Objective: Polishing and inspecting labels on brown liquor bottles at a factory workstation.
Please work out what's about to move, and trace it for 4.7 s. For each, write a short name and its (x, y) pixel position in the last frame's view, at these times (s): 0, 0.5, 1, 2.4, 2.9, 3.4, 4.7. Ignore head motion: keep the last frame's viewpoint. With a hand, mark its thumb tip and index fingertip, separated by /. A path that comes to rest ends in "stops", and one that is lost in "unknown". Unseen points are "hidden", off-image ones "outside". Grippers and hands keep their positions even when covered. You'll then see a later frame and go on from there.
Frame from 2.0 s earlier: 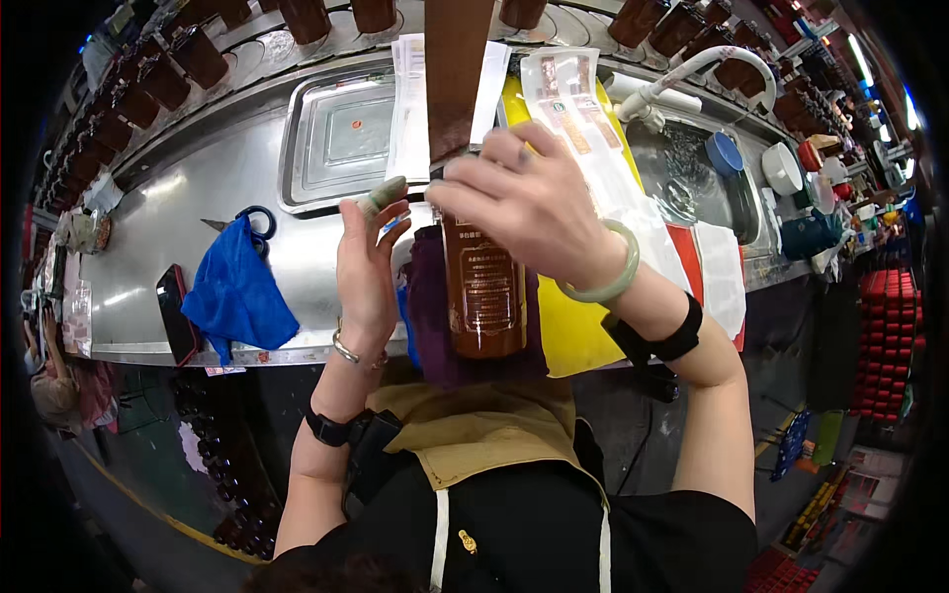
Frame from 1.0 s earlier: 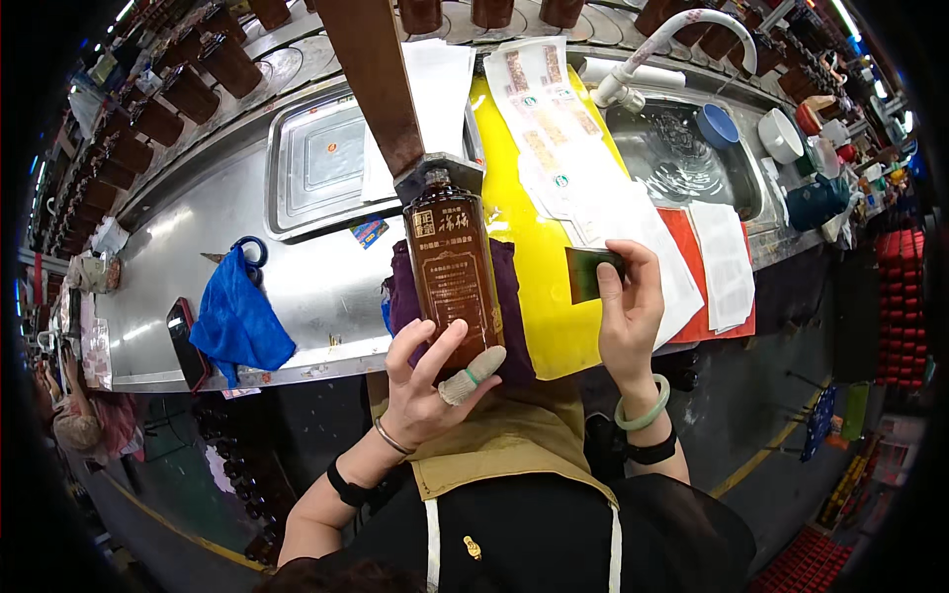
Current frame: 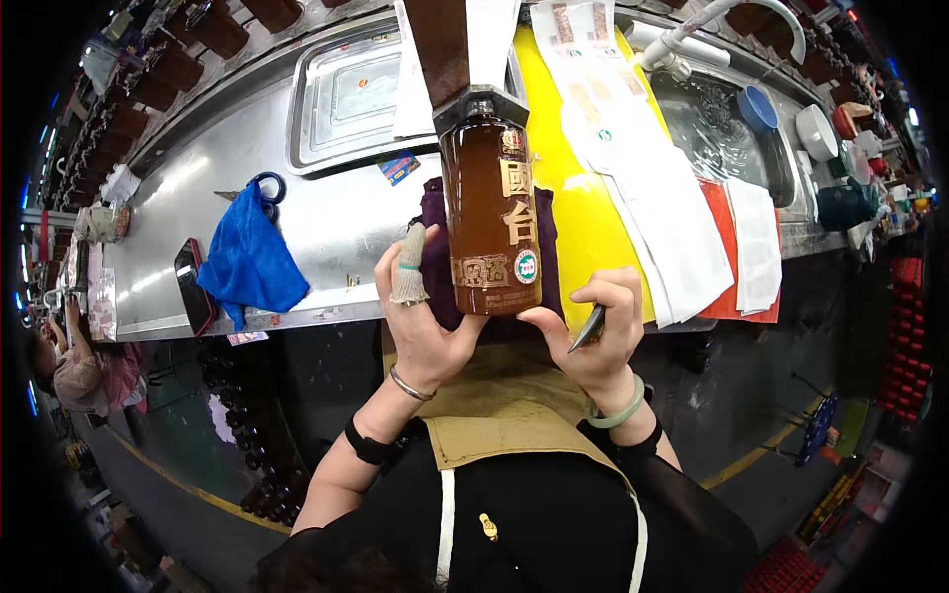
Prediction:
dark green scraper card: (587, 328) (587, 328) (581, 322) (584, 327) (590, 331) (581, 323) (595, 307)
left hand: (485, 297)/(422, 227) (490, 298)/(435, 227) (491, 298)/(442, 226) (482, 299)/(440, 228) (480, 298)/(438, 225) (485, 294)/(433, 222) (398, 171)/(430, 151)
right hand: (517, 310)/(578, 291) (512, 312)/(578, 292) (506, 313)/(569, 288) (514, 314)/(570, 293) (522, 318)/(574, 300) (529, 309)/(569, 292) (544, 315)/(576, 255)

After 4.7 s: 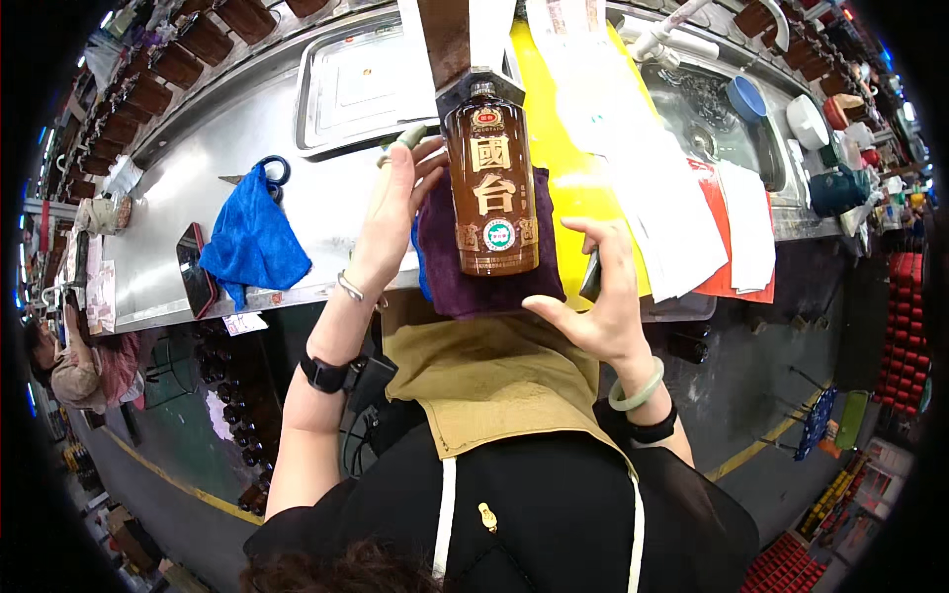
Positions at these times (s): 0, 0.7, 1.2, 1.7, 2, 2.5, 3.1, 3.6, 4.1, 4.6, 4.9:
brown liquor bottle with gold labels: (492, 184) (653, 230) (848, 439) (845, 409) (844, 409) (846, 417) (844, 404) (829, 377) (816, 358) (801, 339) (766, 292)
dark green scraper card: (590, 276) (705, 338) hidden hidden hidden hidden hidden hidden (780, 436) (778, 423) (766, 391)
left hand: (402, 147)/(431, 132) (569, 89)/(644, 122) (912, 322)/(907, 348) (900, 299)/(898, 331) (888, 284)/(891, 320) (884, 278)/(886, 308) (878, 258)/(872, 288) (867, 249)/(862, 283) (851, 237)/(856, 274) (828, 213)/(841, 259) (739, 143)/(771, 176)
right hand: (541, 285)/(570, 224) (641, 335)/(700, 254) (806, 491)/(843, 427) (806, 460)/(835, 404) (801, 499)/(807, 467) (772, 520)/(752, 529) (740, 495)/(735, 526) (777, 437)/(715, 454) (769, 412)/(697, 442) (749, 391)/(790, 347) (725, 370)/(776, 316)

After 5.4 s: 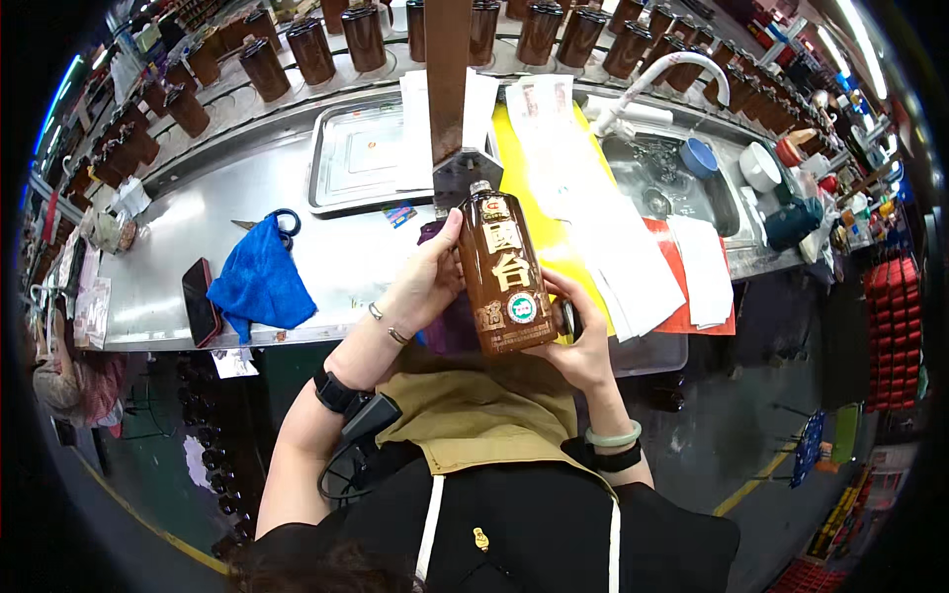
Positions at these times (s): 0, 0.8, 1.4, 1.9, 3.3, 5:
brown liquor bottle with gold labels: (504, 270) (480, 240) (480, 245) (480, 228) (480, 241) (477, 224)
dark green scraper card: (564, 317) (548, 253) (497, 190) (581, 232) (499, 312) hidden
left hand: (451, 211)/(488, 224) (483, 338)/(435, 238) (482, 311)/(443, 253) (482, 305)/(446, 234) (479, 316)/(447, 245) (361, 237)/(425, 221)
right hand: (513, 346)/(541, 270) (546, 260)/(550, 212) (513, 207)/(496, 195) (584, 240)/(600, 217) (534, 311)/(515, 297) (463, 295)/(455, 282)

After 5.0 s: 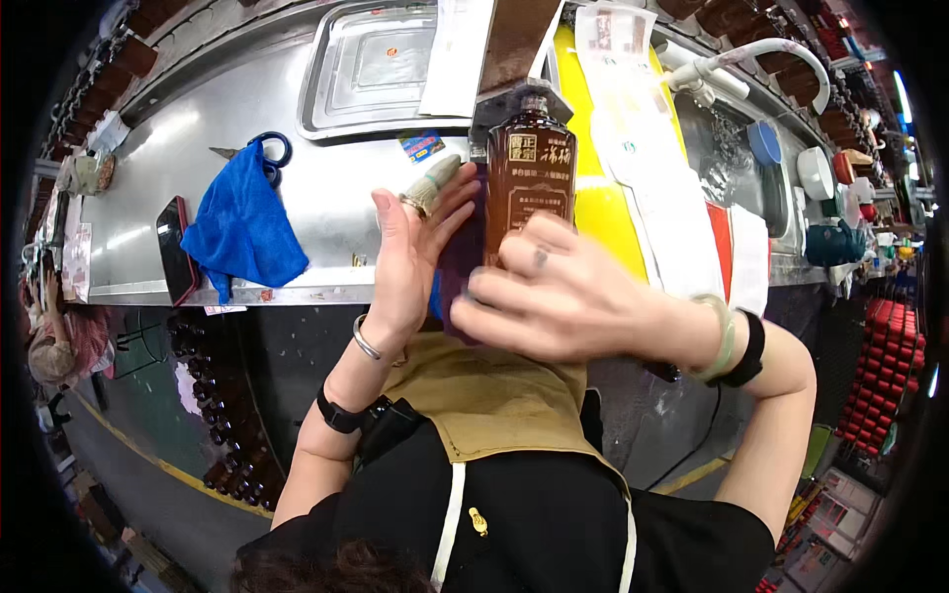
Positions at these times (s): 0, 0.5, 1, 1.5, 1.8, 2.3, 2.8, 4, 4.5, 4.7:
brown liquor bottle with gold labels: (531, 193) (529, 205) stops
dark green scraper card: hidden hidden (552, 153) (626, 272) (642, 264) (601, 249) (577, 274) (608, 117) (643, 183) (572, 247)
left hand: (362, 188)/(450, 161) (391, 176)/(471, 161) (434, 163)/(494, 165) (524, 303)/(535, 178) (519, 347)/(533, 245) (518, 329)/(527, 270) (508, 284)/(489, 205) (496, 299)/(501, 253) (498, 294)/(498, 249) (497, 291)/(490, 227)
right hand: (498, 286)/(490, 271) (542, 301)/(515, 290) (568, 174)/(557, 160) (616, 279)/(633, 261) (642, 265)/(664, 247) (602, 257)/(609, 241) (589, 305)/(574, 292) (604, 127)/(610, 106) (639, 191)/(649, 168) (601, 272)/(588, 251)

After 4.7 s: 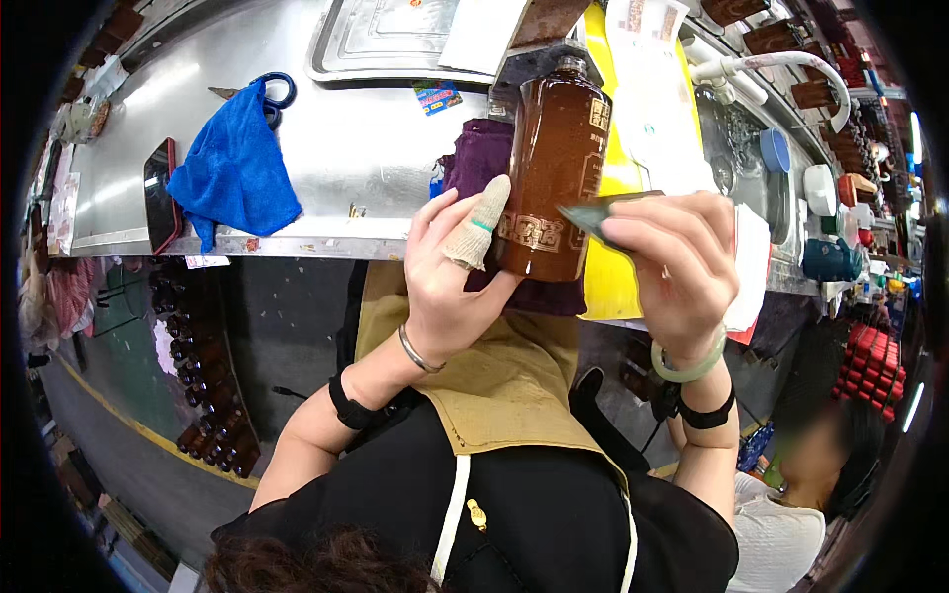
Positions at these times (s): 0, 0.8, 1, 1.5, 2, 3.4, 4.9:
brown liquor bottle with gold labels: (555, 175) (549, 169) (551, 171) (548, 169) (543, 169) (543, 170) (617, 350)
dark green scraper card: (596, 216) (592, 84) (589, 52) (535, 198) (538, 203) (589, 56) (731, 269)
left hand: (504, 257)/(507, 187) (519, 259)/(482, 158) (534, 254)/(467, 143) (506, 261)/(486, 165) (517, 260)/(500, 166) (538, 262)/(495, 144) (631, 363)/(643, 254)
right hand: (622, 247)/(615, 222) (555, 262)/(543, 235) (593, 87)/(591, 62) (582, 184)/(567, 164) (587, 224)/(571, 209) (589, 93)/(596, 72) (694, 262)/(707, 241)

